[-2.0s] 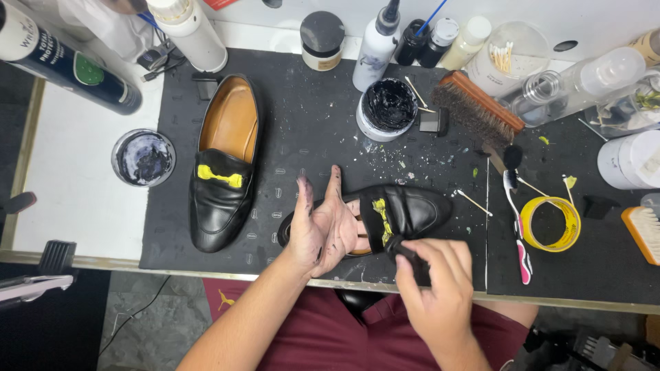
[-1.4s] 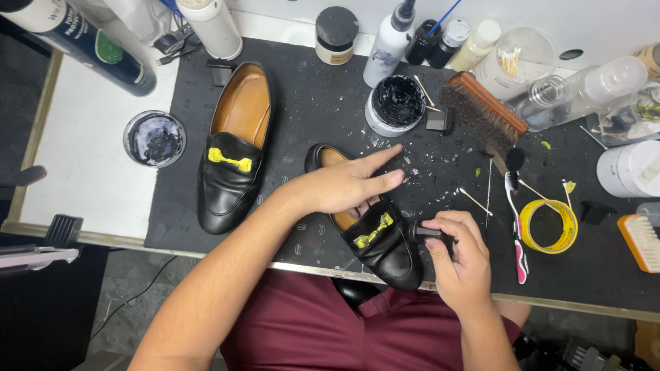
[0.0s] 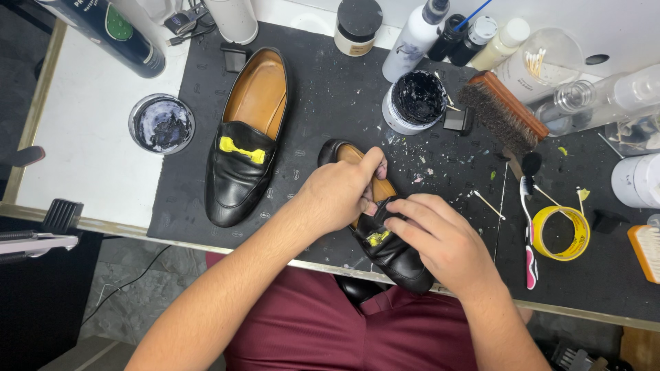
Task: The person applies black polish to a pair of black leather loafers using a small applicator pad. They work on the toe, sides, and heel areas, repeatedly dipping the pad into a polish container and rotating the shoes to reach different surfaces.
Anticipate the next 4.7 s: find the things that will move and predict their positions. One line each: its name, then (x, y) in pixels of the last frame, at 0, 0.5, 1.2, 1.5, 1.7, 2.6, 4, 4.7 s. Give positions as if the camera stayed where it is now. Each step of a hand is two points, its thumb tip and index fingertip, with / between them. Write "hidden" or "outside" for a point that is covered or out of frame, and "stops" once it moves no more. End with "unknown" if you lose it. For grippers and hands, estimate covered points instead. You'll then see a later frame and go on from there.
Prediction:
black leather loafer with yellow buckle: (377, 222) (373, 221) (374, 217) (371, 209) (372, 217) (383, 210) (369, 204) (367, 212)
small black polish applicator pad: (390, 211) (370, 218) (382, 208) (373, 215) (368, 218) (419, 179) (404, 191) (410, 210)
left hand: (375, 206)/(377, 173) (373, 203)/(376, 172) (373, 204)/(378, 165) (359, 206)/(389, 154) (362, 204)/(388, 149) (376, 166)/(383, 138) (371, 214)/(374, 144) (380, 176)/(380, 146)
right hand: (405, 235)/(392, 221) (393, 241)/(375, 230) (401, 238)/(386, 223) (376, 248)/(365, 236) (389, 245)/(376, 232) (431, 185)/(428, 180) (417, 195)/(405, 186) (422, 218)/(413, 207)

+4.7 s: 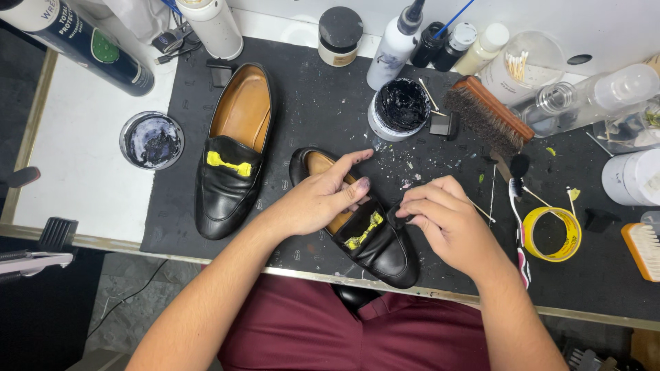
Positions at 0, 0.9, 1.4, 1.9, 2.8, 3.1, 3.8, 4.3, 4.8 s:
black leather loafer with yellow buckle: (358, 218) (379, 221) (380, 218) (383, 214) (348, 217) (326, 200) (322, 200) (327, 197) (332, 190)
small black polish applicator pad: (400, 215) (422, 244) (422, 249) (441, 229) (476, 255) (473, 236) (377, 235) (394, 261) (391, 279)
left hand: (368, 183)/(369, 153) (326, 182)/(356, 158) (332, 180)/(356, 154) (338, 178)/(358, 152) (389, 184)/(366, 123) (336, 185)/(325, 107) (346, 271)/(298, 210) (352, 270)/(298, 203) (360, 271)/(285, 189)
right hand: (413, 223)/(403, 212) (419, 251)/(422, 235) (427, 264)/(421, 247) (442, 245)/(441, 229) (471, 259)/(478, 244) (474, 238)/(484, 221) (374, 236)/(379, 222) (391, 263)/(396, 248) (388, 281)/(392, 265)

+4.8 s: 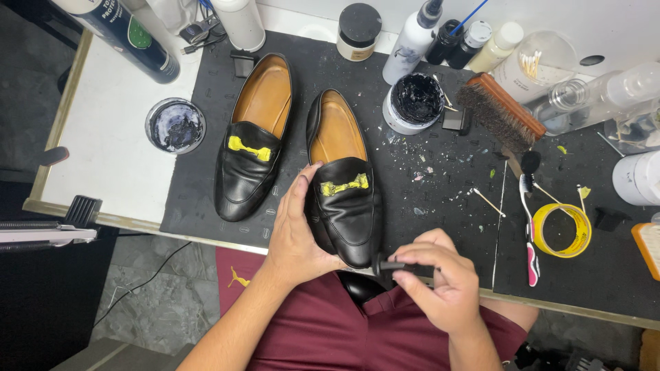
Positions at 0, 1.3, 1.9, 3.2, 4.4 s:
black leather loafer with yellow buckle: (343, 179) (353, 171) (389, 199) (388, 216) (404, 236)
small black polish applicator pad: (399, 268) (417, 270) (488, 207) (499, 192) (499, 192)
left hand: (368, 262)/(298, 176) (384, 245)/(308, 166) (417, 313)/(368, 231) (355, 244)/(329, 156) (357, 221)/(358, 171)
right hand: (395, 273)/(400, 256) (418, 273)/(422, 255) (498, 210)/(516, 197) (427, 199)/(432, 222) (482, 231)/(459, 259)

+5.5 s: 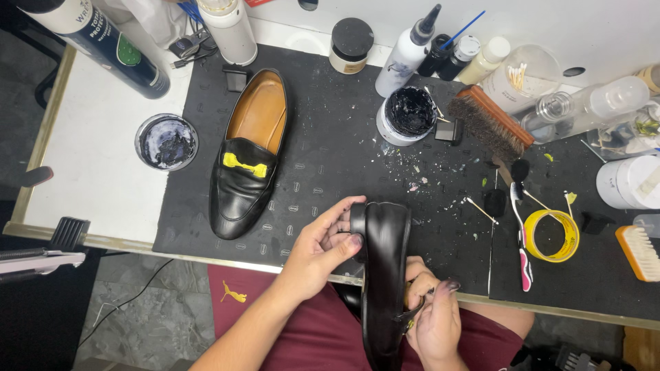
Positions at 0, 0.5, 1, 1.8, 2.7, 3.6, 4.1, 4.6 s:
black leather loafer with yellow buckle: (386, 280) (363, 288) (341, 274) (338, 273) (335, 274) (334, 276) (346, 274) (338, 274)
small black polish applicator pad: (494, 202) (494, 202) (494, 202) (494, 202) (469, 195) (388, 232) (399, 207) (412, 193)
pink and white toothbrush: (521, 237) (521, 237) (521, 237) (529, 214) (532, 241) stops
left hand: (358, 241)/(361, 202) (355, 236)/(368, 211) (339, 221)/(356, 198) (339, 222)/(358, 200) (340, 224)/(358, 204) (345, 227)/(360, 200) (350, 227)/(360, 199) (342, 227)/(358, 200)
right hand: (453, 277)/(417, 304) (464, 265)/(465, 246) (545, 226)/(552, 218) (518, 225)/(527, 217) (460, 207)/(477, 192) (399, 233)/(391, 219) (408, 215)/(402, 201) (413, 202)/(411, 190)

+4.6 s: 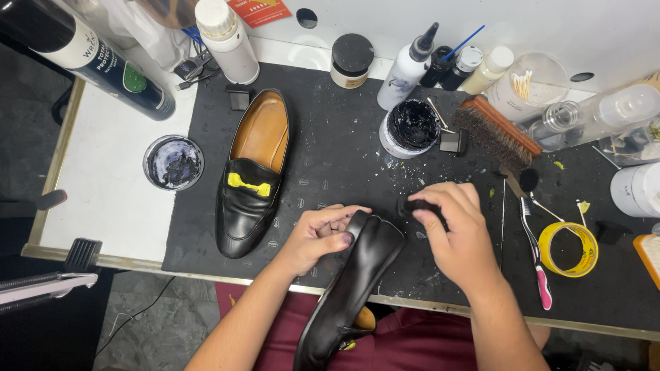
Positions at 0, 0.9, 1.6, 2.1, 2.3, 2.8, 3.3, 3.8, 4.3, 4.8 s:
black leather loafer with yellow buckle: (346, 291) (383, 183) (381, 191) (373, 214) (378, 226) (411, 228) (429, 226) (469, 247) (471, 233) (445, 222)
small black polish applicator pad: (418, 208) (523, 223) (444, 228) (508, 234) (515, 239) (517, 231) stops
left hand: (348, 242)/(364, 215) (311, 196)/(304, 181) (336, 226)/(310, 213) (347, 263)/(299, 246) (359, 285)/(314, 272) (412, 294)/(347, 276) (436, 291)/(376, 274) (440, 361)/(430, 314) (376, 250)/(378, 218) (304, 224)/(355, 219)
right hand: (419, 217)/(417, 204) (526, 231)/(537, 219) (439, 234)/(461, 228) (510, 241)/(531, 229) (518, 248)/(533, 235) (524, 242)/(535, 231) (502, 295)/(505, 270) (460, 318)/(492, 300) (533, 291)/(533, 263) (513, 271)/(507, 221)

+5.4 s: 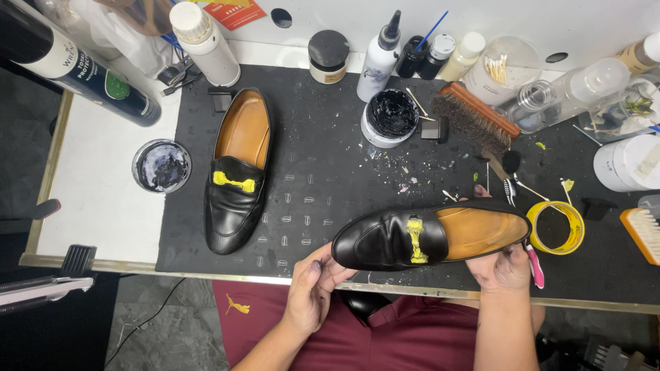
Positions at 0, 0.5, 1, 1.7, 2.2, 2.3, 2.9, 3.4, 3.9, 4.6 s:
black leather loafer with yellow buckle: (430, 236) (432, 236) (421, 229) (403, 226) (400, 237) (422, 229) outside outside outside outside
black leather loafer with yellow buckle: (238, 171) (238, 171) (238, 171) (238, 171) (238, 171) (238, 171) (238, 171) (238, 171) (238, 171) (318, 190)
left hand: (313, 260)/(349, 237) (335, 268)/(351, 234) (349, 263)/(352, 236) (359, 275)/(352, 248) (317, 226)/(329, 205) (312, 221)/(324, 199) (323, 221)/(324, 203) (293, 245)/(279, 218) (249, 241)/(167, 204) (358, 264)/(283, 223)
right hand: (513, 249)/(487, 200) (510, 245)/(496, 211) (497, 217)/(479, 199) (470, 190)/(453, 178) (459, 198)/(448, 186) (497, 203)/(482, 187) outside outside (658, 133)/outside (461, 234)/(482, 217)

